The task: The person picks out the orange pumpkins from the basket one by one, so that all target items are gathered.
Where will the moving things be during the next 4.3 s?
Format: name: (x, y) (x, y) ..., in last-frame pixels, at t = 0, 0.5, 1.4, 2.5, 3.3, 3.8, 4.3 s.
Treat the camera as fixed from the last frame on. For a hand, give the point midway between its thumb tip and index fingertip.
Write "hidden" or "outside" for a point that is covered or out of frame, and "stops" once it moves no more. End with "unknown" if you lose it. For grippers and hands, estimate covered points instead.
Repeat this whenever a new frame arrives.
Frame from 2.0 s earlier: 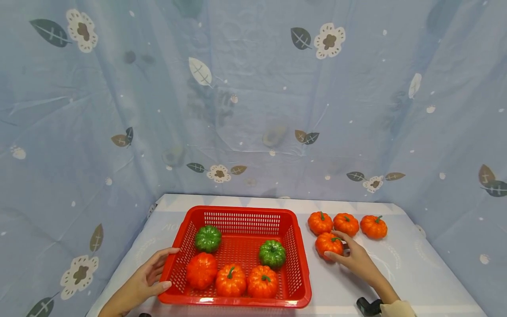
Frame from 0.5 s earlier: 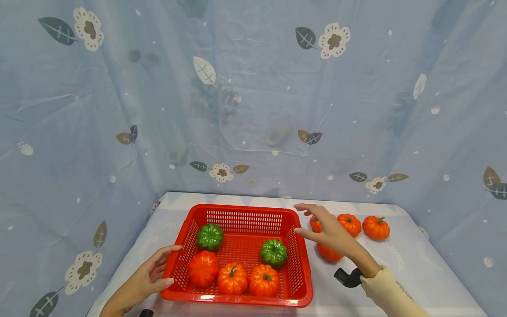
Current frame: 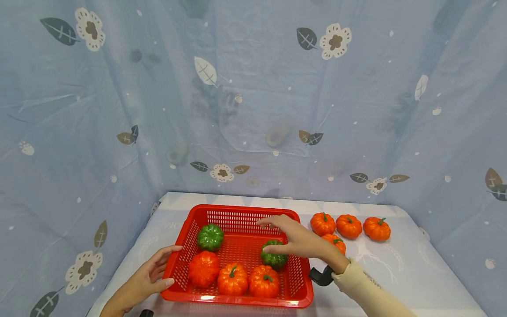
orange pumpkin: (233, 280) (233, 280) (232, 280) (231, 266) (254, 239) (279, 235) (312, 233)
right hand: (258, 238) (240, 262) (228, 280) (225, 268) (248, 240) (274, 235) (308, 232)

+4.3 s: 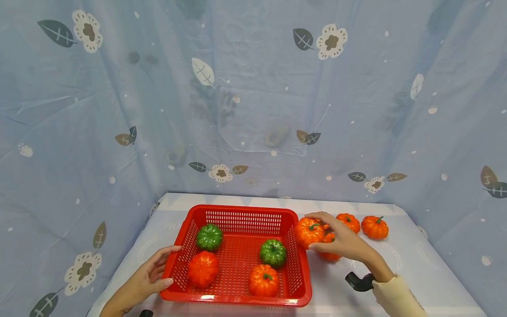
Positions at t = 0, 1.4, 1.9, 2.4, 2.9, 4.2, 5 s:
orange pumpkin: (310, 232) (365, 243) (364, 249) (360, 250) stops
right hand: (306, 231) (364, 239) (362, 246) (361, 244) (360, 225) (261, 240) (257, 279)

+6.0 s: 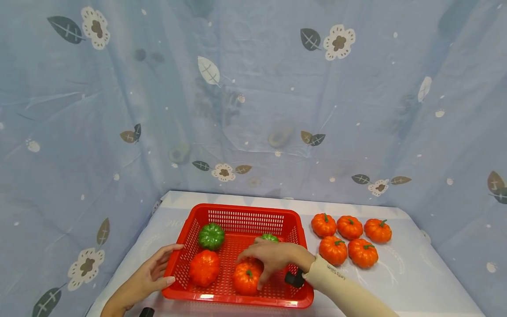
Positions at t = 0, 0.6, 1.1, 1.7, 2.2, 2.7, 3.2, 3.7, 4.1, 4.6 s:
orange pumpkin: (248, 277) (248, 280) (244, 271) (256, 252) (273, 241) (298, 237) (334, 243) (365, 248) (391, 250) (402, 251)
right hand: (244, 277) (242, 281) (239, 270) (251, 252) (272, 240) (298, 235) (334, 238) (367, 244) (390, 245) (405, 245)

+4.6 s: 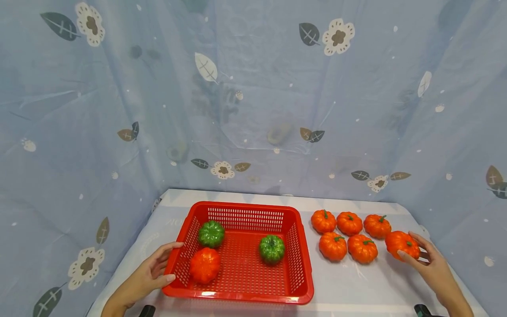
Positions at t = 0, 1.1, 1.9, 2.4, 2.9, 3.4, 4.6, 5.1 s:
orange pumpkin: (402, 247) (392, 253) stops
orange pumpkin: (205, 265) (205, 265) (205, 265) (205, 265) (205, 265) (205, 265) (205, 267) (214, 273)
right hand: (404, 241) (397, 243) (372, 217) (326, 208) (281, 212) (246, 223) (202, 263) (213, 273)

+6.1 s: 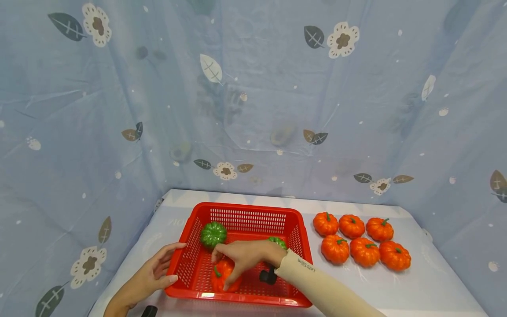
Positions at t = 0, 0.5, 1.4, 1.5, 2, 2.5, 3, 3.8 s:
orange pumpkin: (226, 275) (228, 271) (252, 239) (257, 238) (283, 234) (307, 235) (334, 248) (349, 277)
right hand: (217, 277) (219, 275) (243, 242) (247, 240) (273, 233) (301, 234) (330, 245) (344, 271)

